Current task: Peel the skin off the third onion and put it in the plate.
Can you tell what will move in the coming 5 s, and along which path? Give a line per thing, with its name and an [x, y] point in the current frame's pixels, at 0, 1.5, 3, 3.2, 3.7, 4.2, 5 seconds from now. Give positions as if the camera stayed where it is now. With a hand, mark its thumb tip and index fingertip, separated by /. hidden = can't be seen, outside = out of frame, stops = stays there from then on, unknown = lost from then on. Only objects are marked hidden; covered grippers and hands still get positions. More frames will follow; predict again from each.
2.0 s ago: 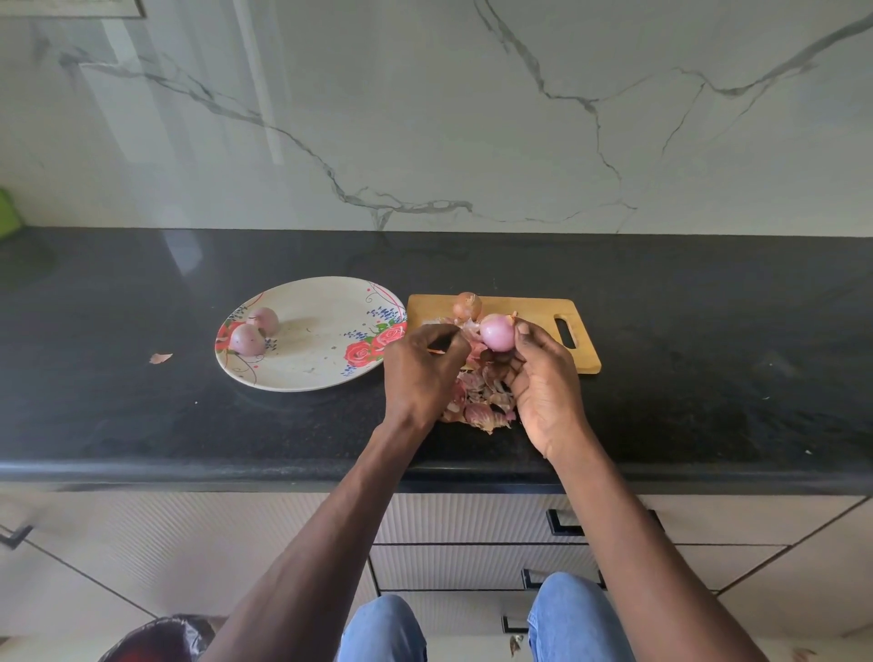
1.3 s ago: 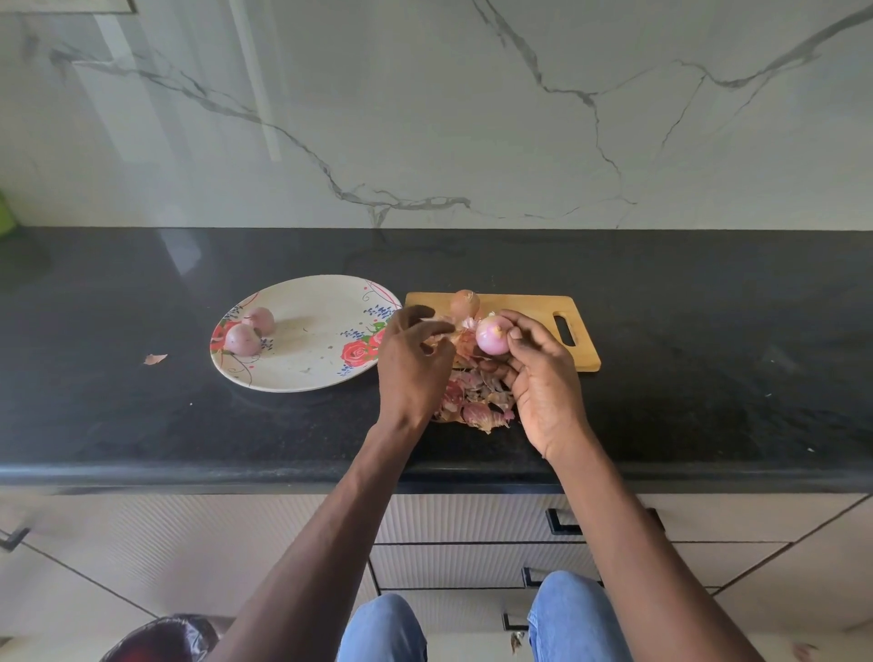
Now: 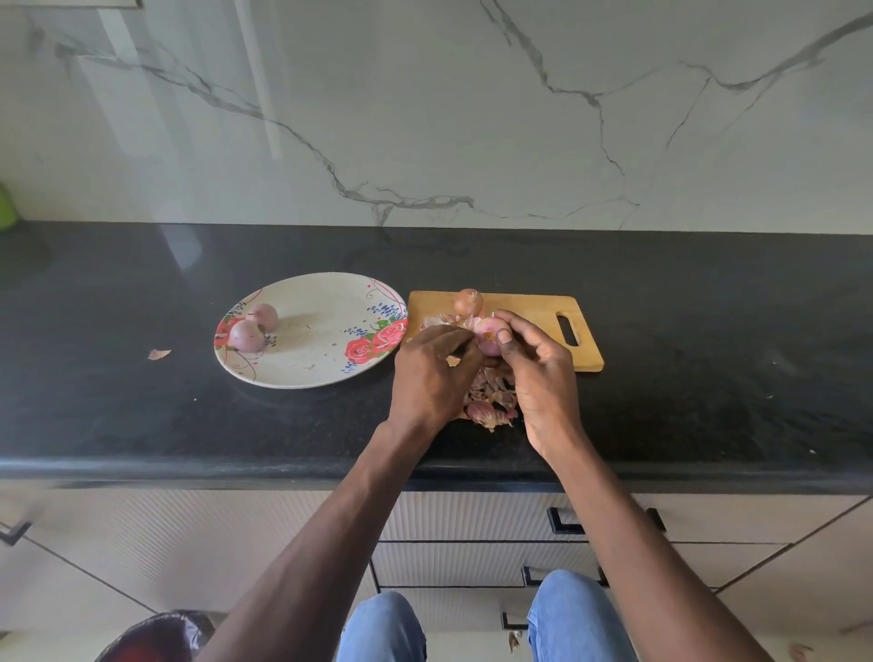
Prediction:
left hand: [475, 340]/[475, 336] [466, 334]/[463, 314] [462, 334]/[460, 322] [480, 335]/[476, 314] [480, 344]/[477, 326] stops

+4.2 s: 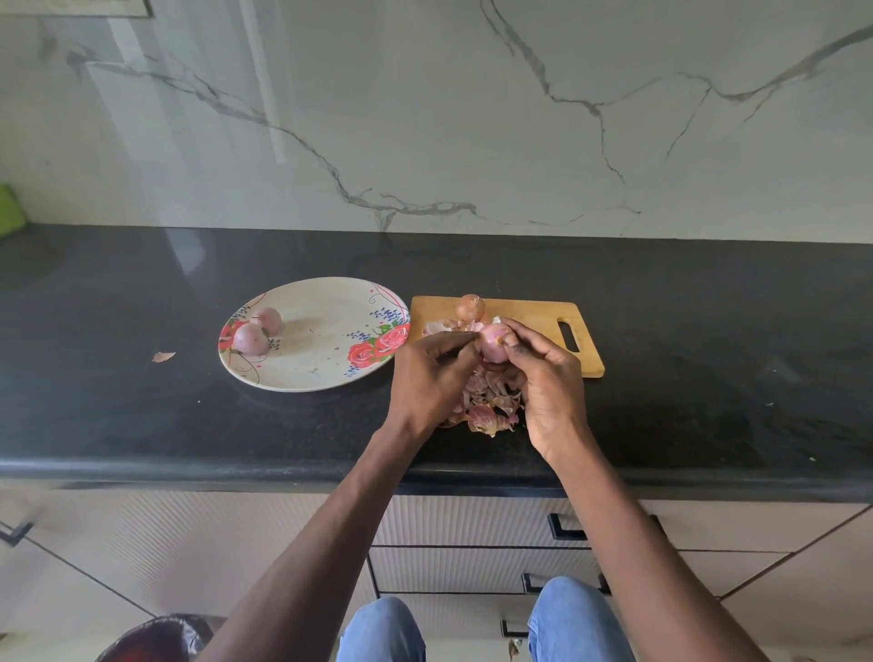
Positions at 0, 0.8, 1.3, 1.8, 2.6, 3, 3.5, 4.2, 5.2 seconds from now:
small pink onion: [496, 343] [497, 338] [495, 341] [503, 339] [500, 343] [499, 342] [493, 344] [492, 344] [483, 329]
left hand: [477, 342]/[484, 331] [479, 342]/[479, 328] [473, 343]/[478, 335] [457, 338]/[467, 335] [476, 339]/[476, 325] [476, 347]/[478, 331] [479, 350]/[481, 356] [461, 343]/[466, 349] [471, 343]/[465, 301]
right hand: [502, 343]/[500, 324] [503, 344]/[499, 323] [501, 342]/[498, 325] [519, 334]/[501, 328] [509, 345]/[503, 320] [502, 342]/[503, 320] [489, 343]/[495, 321] [503, 345]/[498, 326] [497, 305]/[491, 318]

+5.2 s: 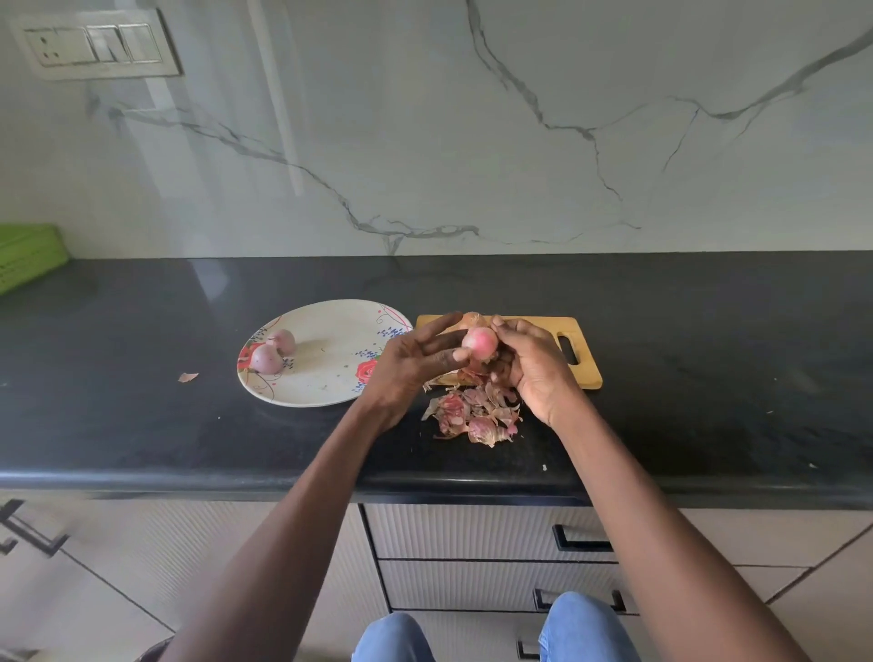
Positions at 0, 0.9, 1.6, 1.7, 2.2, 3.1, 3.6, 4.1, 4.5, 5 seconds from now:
small pink onion: [480, 344] [455, 336] [452, 344] [452, 345] [449, 349] [445, 353] [446, 352] [448, 353] [442, 347] [442, 334]
left hand: [468, 358]/[462, 319] [443, 335]/[450, 321] [440, 337]/[450, 331] [441, 338]/[450, 330] [442, 339]/[452, 333] [441, 341]/[448, 335] [438, 338]/[447, 338] [441, 340]/[449, 338] [435, 336]/[444, 335] [430, 334]/[440, 319]
right hand: [492, 322]/[488, 333] [461, 353]/[470, 329] [458, 359]/[456, 336] [458, 361]/[453, 340] [456, 365]/[451, 334] [460, 364]/[446, 342] [454, 366]/[459, 335] [463, 354]/[454, 349] [467, 359]/[460, 358] [457, 341]/[456, 351]

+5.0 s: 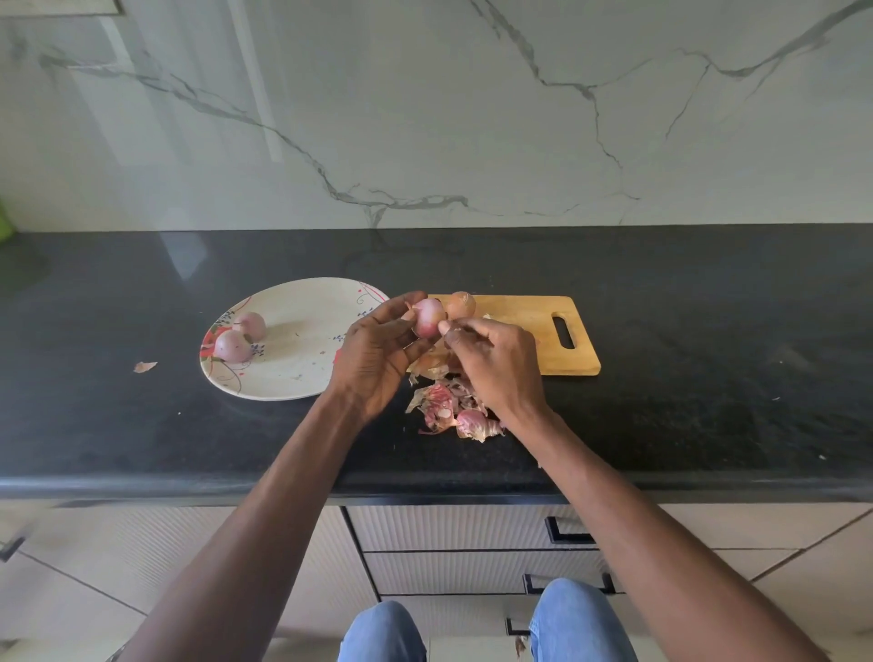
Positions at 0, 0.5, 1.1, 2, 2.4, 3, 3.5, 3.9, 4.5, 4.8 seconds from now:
left hand: [415, 318]/[426, 302] [434, 326]/[443, 311] [432, 322]/[437, 313] [426, 318]/[427, 303] [428, 319]/[429, 311] [415, 319]/[428, 302] [430, 328]/[430, 316] [431, 329]/[434, 319] stops
right hand: [444, 327]/[444, 337] [446, 325]/[449, 333] [450, 325]/[450, 323] [451, 328]/[456, 314] [451, 329]/[457, 334] [470, 327]/[476, 320] [446, 333]/[455, 314] [449, 329]/[453, 321] [454, 328]/[452, 325] [449, 325]/[453, 332]

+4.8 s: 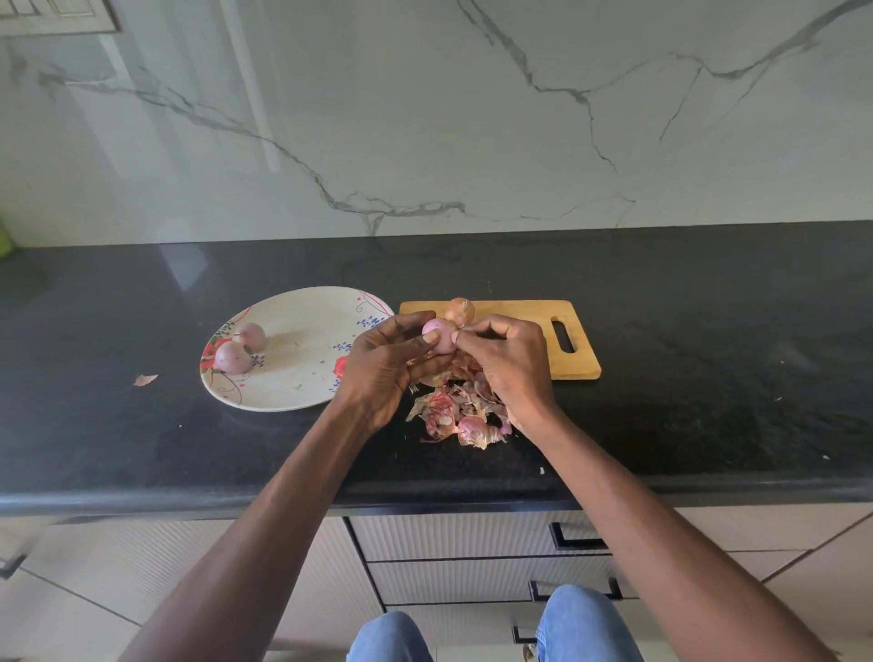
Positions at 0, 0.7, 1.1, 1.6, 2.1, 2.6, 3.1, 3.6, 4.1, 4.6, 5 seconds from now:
small pink onion: [439, 336] [441, 335] [438, 331] [438, 332] [430, 328] [433, 335] [424, 323] [431, 337] [451, 326] stops
left hand: [435, 340]/[437, 326] [440, 345]/[441, 323] [434, 337]/[435, 319] [444, 336]/[437, 318] [420, 324]/[424, 315] [426, 327]/[423, 322] [409, 321]/[421, 315] [409, 303]/[431, 335] [434, 334]/[438, 320] [438, 335]/[440, 320] [430, 339]/[435, 327]
right hand: [448, 332]/[453, 338] [451, 337]/[456, 338] [459, 331]/[458, 326] [447, 331]/[462, 340] [449, 332]/[454, 313] [450, 342]/[445, 326] [464, 342]/[463, 333] [425, 357]/[431, 309] [435, 353]/[449, 308] [448, 344]/[455, 301] [446, 346]/[455, 304]

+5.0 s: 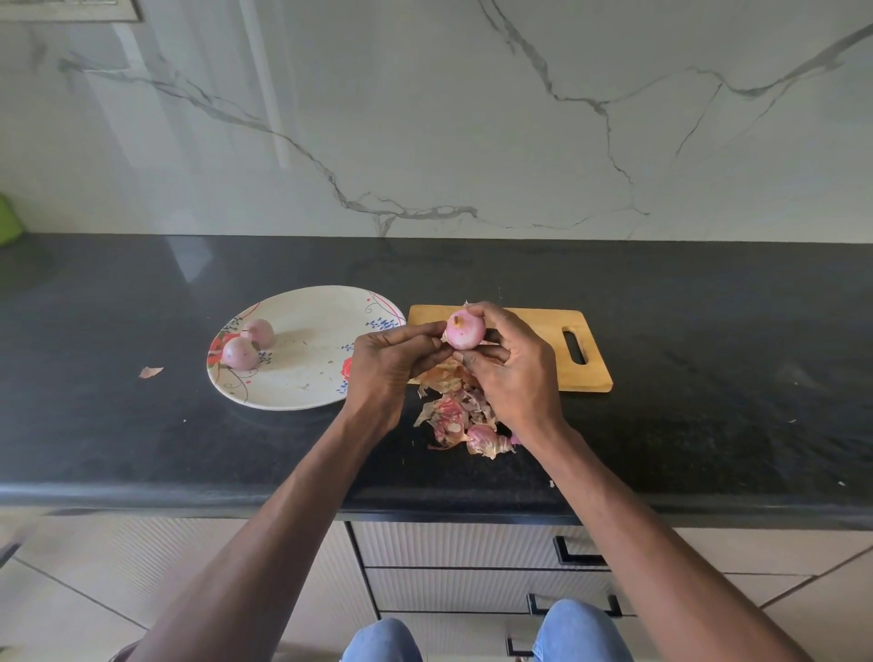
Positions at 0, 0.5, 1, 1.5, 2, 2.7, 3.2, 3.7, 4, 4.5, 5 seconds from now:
left hand: [442, 344]/[448, 333] [443, 340]/[447, 341] [438, 343]/[448, 343] [419, 334]/[432, 335] [418, 331]/[417, 319] [447, 340]/[453, 332] [449, 340]/[451, 336] [432, 336]/[440, 335] [407, 331]/[414, 325] [439, 335]/[440, 315] [450, 341]/[452, 327]
right hand: [458, 352]/[468, 309] [464, 347]/[475, 307] [455, 349]/[470, 311] [469, 342]/[472, 309] [467, 344]/[474, 308] [459, 350]/[473, 307] [459, 349]/[472, 308] [470, 339]/[478, 310] [483, 336]/[470, 313] [486, 331]/[474, 315] [473, 333]/[466, 320]

